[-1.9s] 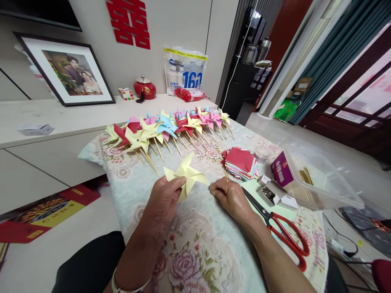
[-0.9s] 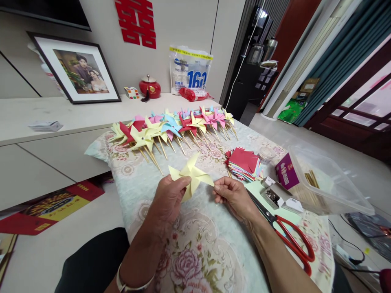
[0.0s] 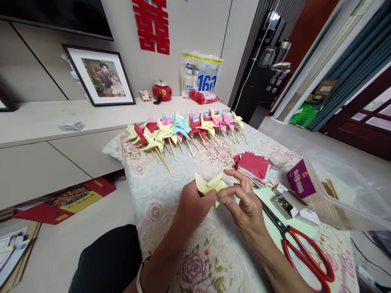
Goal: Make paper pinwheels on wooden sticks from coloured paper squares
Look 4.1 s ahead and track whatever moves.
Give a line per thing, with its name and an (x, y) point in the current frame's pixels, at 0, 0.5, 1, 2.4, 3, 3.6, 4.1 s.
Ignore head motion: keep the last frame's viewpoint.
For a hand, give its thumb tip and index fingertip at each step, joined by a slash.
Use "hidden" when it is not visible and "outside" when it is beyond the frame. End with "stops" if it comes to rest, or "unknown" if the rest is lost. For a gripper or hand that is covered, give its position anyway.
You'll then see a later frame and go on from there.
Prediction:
right hand: (222, 194)/(220, 199) (221, 192)/(221, 195) (223, 192)/(222, 197) (222, 191)/(233, 168) (222, 191)/(231, 168) (221, 191)/(227, 172) (221, 191)/(227, 174)

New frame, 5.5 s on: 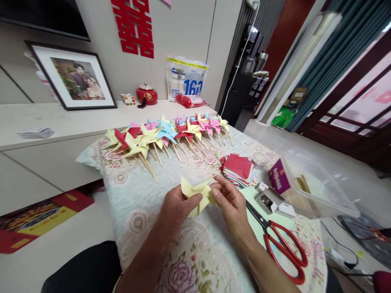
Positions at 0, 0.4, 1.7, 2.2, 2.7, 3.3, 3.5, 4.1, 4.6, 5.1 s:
yellow paper pinwheel: (199, 194) (196, 192) (197, 192) (192, 188) (194, 190) (198, 193) (198, 194) (197, 210) (193, 216) (195, 226)
wooden stick: hidden hidden (297, 163) (199, 205) hidden hidden hidden (176, 177) (192, 181) (178, 194)
left hand: (206, 195)/(204, 187) (202, 194)/(198, 188) (203, 193)/(197, 189) (196, 187)/(191, 185) (199, 189)/(191, 189) (200, 198)/(197, 196) (200, 198)/(199, 197) (171, 174)/(187, 181) (173, 173)/(179, 176) (184, 176)/(187, 172)
right hand: (214, 190)/(213, 178) (304, 163)/(299, 161) (290, 179)/(299, 180) (195, 218)/(205, 219) (214, 183)/(204, 186) (198, 198)/(202, 197) (199, 196)/(202, 197) (201, 207)/(193, 197) (196, 217)/(195, 213) (200, 225)/(196, 219)

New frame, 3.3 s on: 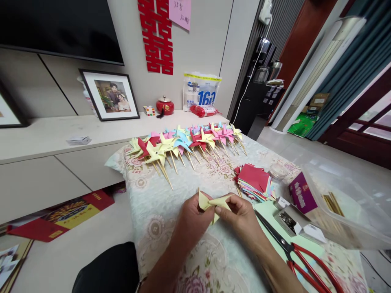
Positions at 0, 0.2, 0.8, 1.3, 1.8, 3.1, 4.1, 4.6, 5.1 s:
yellow paper pinwheel: (213, 204) (214, 205) (213, 222) (208, 229) (211, 239) (242, 221) (245, 217) (247, 221) (248, 221)
wooden stick: hidden hidden (192, 186) (208, 192) (195, 204) (215, 210) (222, 211) stops
left hand: (215, 210)/(212, 207) (215, 209)/(214, 208) (188, 183)/(203, 191) (190, 183)/(196, 185) (202, 186)/(204, 182) (223, 208)/(228, 209) (228, 212)/(234, 213) (226, 211)/(234, 210) (224, 212)/(234, 209)
right hand: (214, 210)/(217, 209) (215, 208)/(217, 209) (217, 220)/(209, 208) (212, 230)/(210, 225) (216, 239)/(212, 232) (235, 217)/(233, 214) (240, 216)/(236, 213) (237, 213)/(237, 214) (237, 213)/(238, 215)

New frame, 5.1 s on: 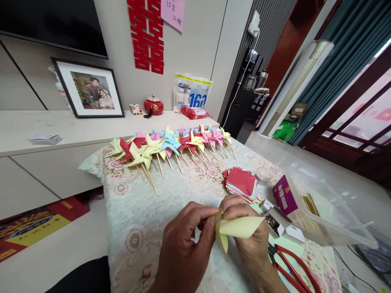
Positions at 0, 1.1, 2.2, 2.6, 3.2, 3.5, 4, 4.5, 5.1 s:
wooden stick: (211, 216) (212, 218) (208, 219) (207, 219) (206, 220) (203, 224) (202, 224) stops
left hand: (211, 219)/(221, 215) (212, 220)/(222, 217) (213, 218)/(219, 221) (212, 219)/(218, 222) (212, 219)/(218, 221) (211, 219)/(216, 221) (209, 219)/(215, 220) (209, 221)/(217, 224) (209, 221)/(217, 226)

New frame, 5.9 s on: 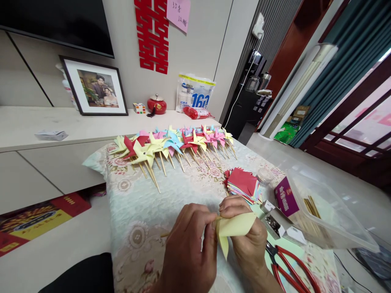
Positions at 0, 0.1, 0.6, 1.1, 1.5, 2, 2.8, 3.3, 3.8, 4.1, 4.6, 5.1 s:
yellow paper pinwheel: (232, 226) (234, 227) (232, 225) (222, 222) (212, 211) (207, 208) (216, 209) (218, 211) (198, 199) (198, 199) (204, 202) (182, 186)
wooden stick: (192, 227) (193, 229) (193, 230) (193, 232) (194, 234) (194, 236) hidden hidden (192, 238) (192, 240) (196, 245) (187, 220)
small metal thumbtack: hidden hidden hidden hidden (213, 208) (208, 207) hidden hidden (199, 197) (199, 198) (206, 202) (183, 185)
left hand: (210, 222)/(220, 225) (211, 222)/(221, 225) (210, 225)/(221, 227) (209, 227)/(215, 231) (211, 219)/(210, 215) (207, 225)/(207, 215) (201, 222)/(211, 216) (205, 223)/(213, 219) (206, 213)/(202, 203) (208, 213)/(204, 203) (215, 219)/(210, 209) (191, 199)/(187, 199)
right hand: (224, 218)/(222, 217) (225, 218)/(223, 217) (227, 219)/(224, 220) (220, 221)/(219, 222) (218, 208)/(215, 205) (219, 204)/(212, 196) (218, 207)/(219, 206) (217, 207)/(220, 210) (219, 207)/(214, 201) (214, 209)/(208, 202) (212, 211)/(214, 204) (200, 219)/(197, 225)

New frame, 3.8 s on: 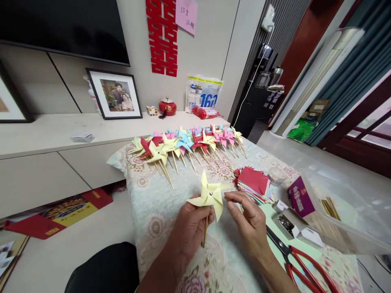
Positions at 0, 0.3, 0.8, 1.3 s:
yellow paper pinwheel: (210, 195) (210, 195) (215, 199) (195, 183)
wooden stick: (205, 230) (206, 233) (209, 237) (200, 214)
small metal thumbtack: (211, 194) (211, 194) (218, 199) (195, 182)
left hand: (218, 208)/(214, 200) (219, 209)/(215, 200) (226, 214)/(221, 205) (204, 195)/(200, 195)
right hand: (230, 203)/(225, 198) (225, 205)/(219, 199) (223, 207)/(225, 201) (212, 214)/(209, 220)

